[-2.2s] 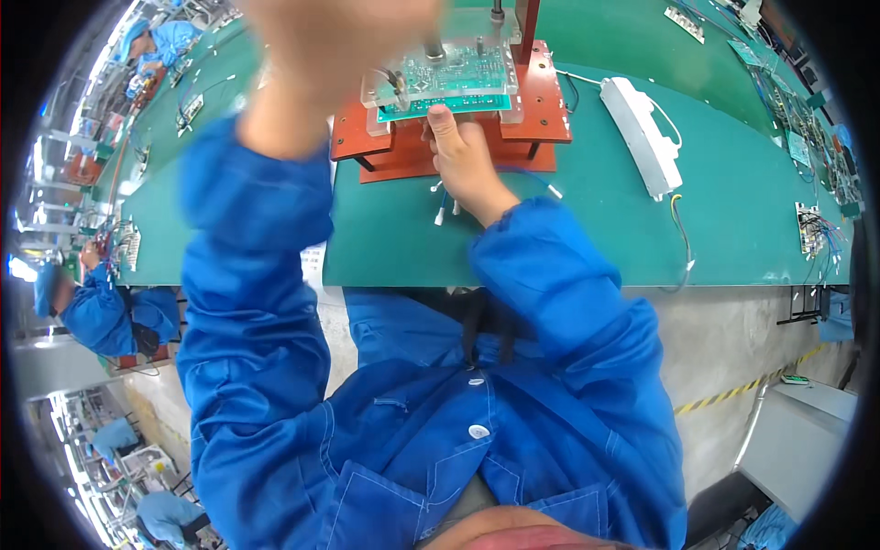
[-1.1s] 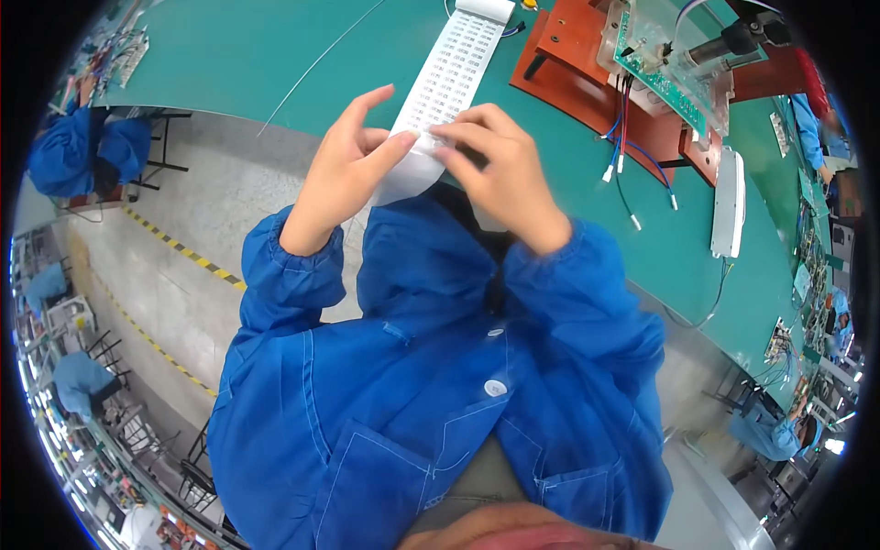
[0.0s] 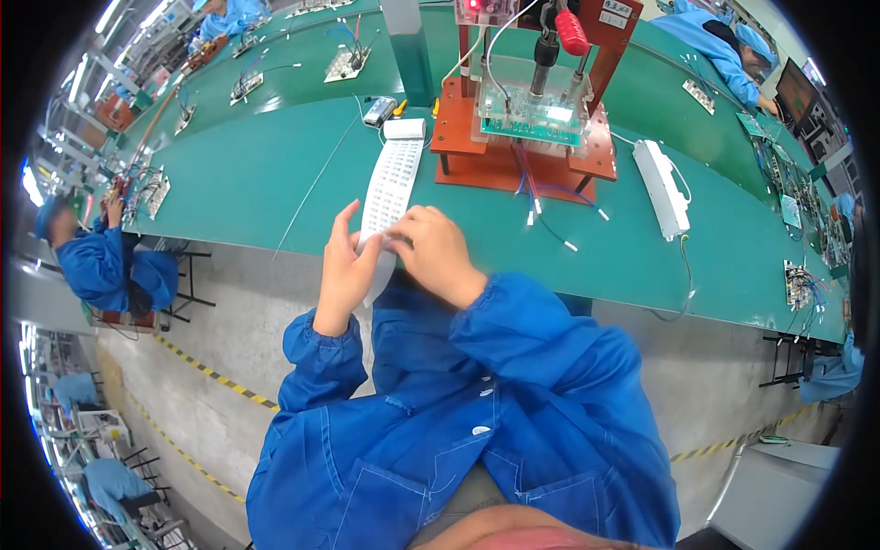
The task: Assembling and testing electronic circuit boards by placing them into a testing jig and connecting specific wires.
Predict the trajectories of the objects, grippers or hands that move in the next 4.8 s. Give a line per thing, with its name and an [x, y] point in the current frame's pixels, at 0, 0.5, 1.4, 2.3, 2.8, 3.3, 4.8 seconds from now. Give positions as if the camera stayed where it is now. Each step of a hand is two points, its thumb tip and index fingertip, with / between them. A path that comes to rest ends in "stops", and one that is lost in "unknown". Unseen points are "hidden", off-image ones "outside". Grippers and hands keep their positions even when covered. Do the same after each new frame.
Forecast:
green and white circuit board with wires: [529, 124] [529, 124] [529, 124] [528, 251] [516, 269] [517, 268] [299, 112]
left hand: [376, 235]/[356, 203] [371, 233]/[355, 203] [466, 253]/[468, 236] [489, 293]/[488, 216] [504, 301]/[512, 231] [503, 303]/[508, 231] [285, 98]/[290, 102]
right hand: [392, 242]/[392, 234] [399, 248]/[399, 244] outside [564, 214]/[547, 174] [563, 248]/[563, 245] [554, 248]/[560, 244] [572, 261]/[568, 246]

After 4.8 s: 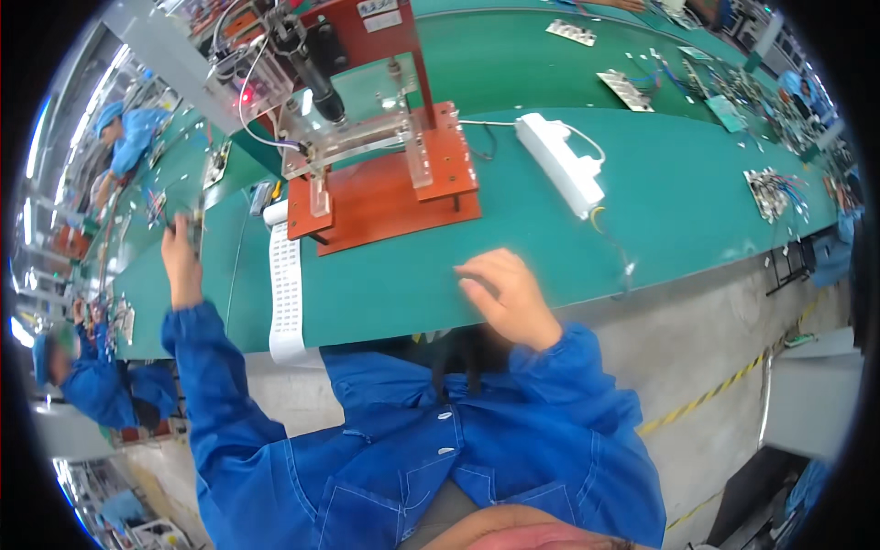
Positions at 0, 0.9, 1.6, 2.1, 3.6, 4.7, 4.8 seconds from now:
green and white circuit board with wires: [193, 228] hidden hidden hidden [184, 189] stops
green and white circuit board with wires: hidden hidden hidden hidden [636, 166] [530, 304] [538, 305]
left hand: [180, 218]/[187, 218] [346, 316]/[345, 322] [347, 336]/[343, 331] [351, 341]/[345, 334] [381, 294]/[377, 293] [370, 340]/[369, 326] [369, 341]/[368, 326]
right hand: [469, 284]/[462, 269] [568, 184]/[567, 162] [593, 97]/[607, 79] [619, 99]/[609, 77] [681, 161]/[680, 135] [553, 299]/[561, 298] [559, 299]/[564, 300]

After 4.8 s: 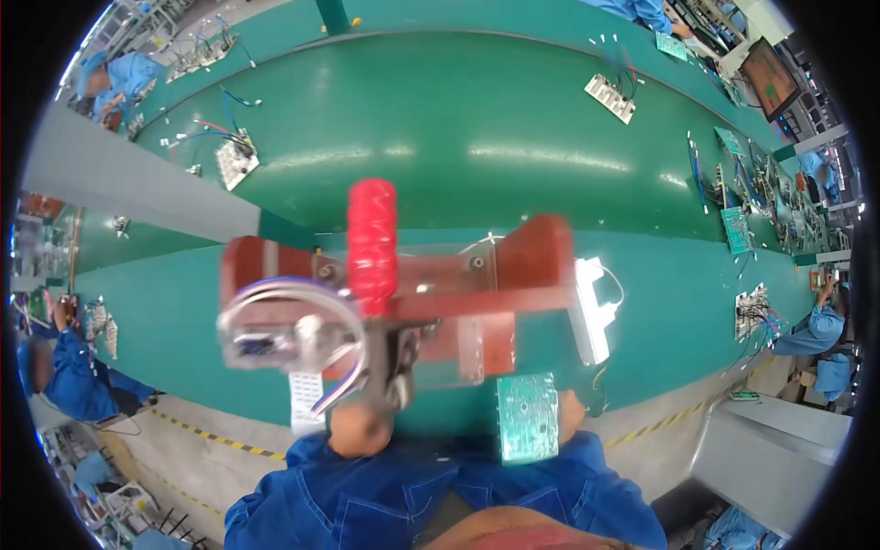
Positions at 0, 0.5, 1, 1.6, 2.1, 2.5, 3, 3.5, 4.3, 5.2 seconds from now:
green and white circuit board with wires: [528, 417] [462, 487] [425, 500] [404, 355] [411, 318] [404, 340] stops
white label strip roll: [307, 396] [307, 396] [307, 396] [307, 396] [307, 396] [291, 383] [303, 379] [297, 360] [295, 376] [295, 376]
red-handled test jig lever: [373, 245] [373, 245] [373, 245] [373, 245] [373, 245] [373, 245] [373, 245] [373, 245] [373, 245] [547, 285]
left hand: [384, 421]/[384, 411] [418, 478]/[433, 451] [407, 455]/[394, 429] unknown
right hand: [544, 403]/[547, 395] [502, 433]/[505, 425] [411, 455]/[412, 425] [399, 314]/[406, 333] [407, 305]/[408, 304] [411, 353]/[423, 319] [342, 408]/[332, 402] [298, 405]/[292, 401] [448, 438]/[449, 436] [438, 442]/[454, 472]

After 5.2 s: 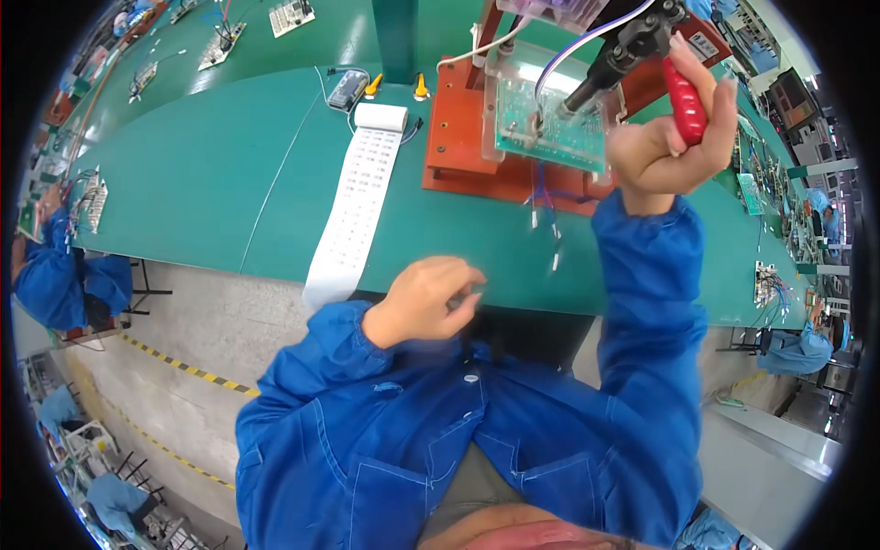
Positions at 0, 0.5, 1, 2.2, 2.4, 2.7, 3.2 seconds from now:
green and white circuit board with wires: [553, 135] [553, 135] [560, 139] [513, 288] stops
left hand: [470, 296]/[477, 284] [464, 291]/[472, 278] [466, 284]/[474, 270] [495, 320]/[506, 252] [488, 319]/[506, 252] stops
right hand: [688, 119]/[741, 82] [695, 32]/[760, 23] [601, 168]/[598, 154] [552, 271]/[554, 266] [550, 271]/[552, 266] [552, 269]/[559, 267] [547, 281]/[547, 255]

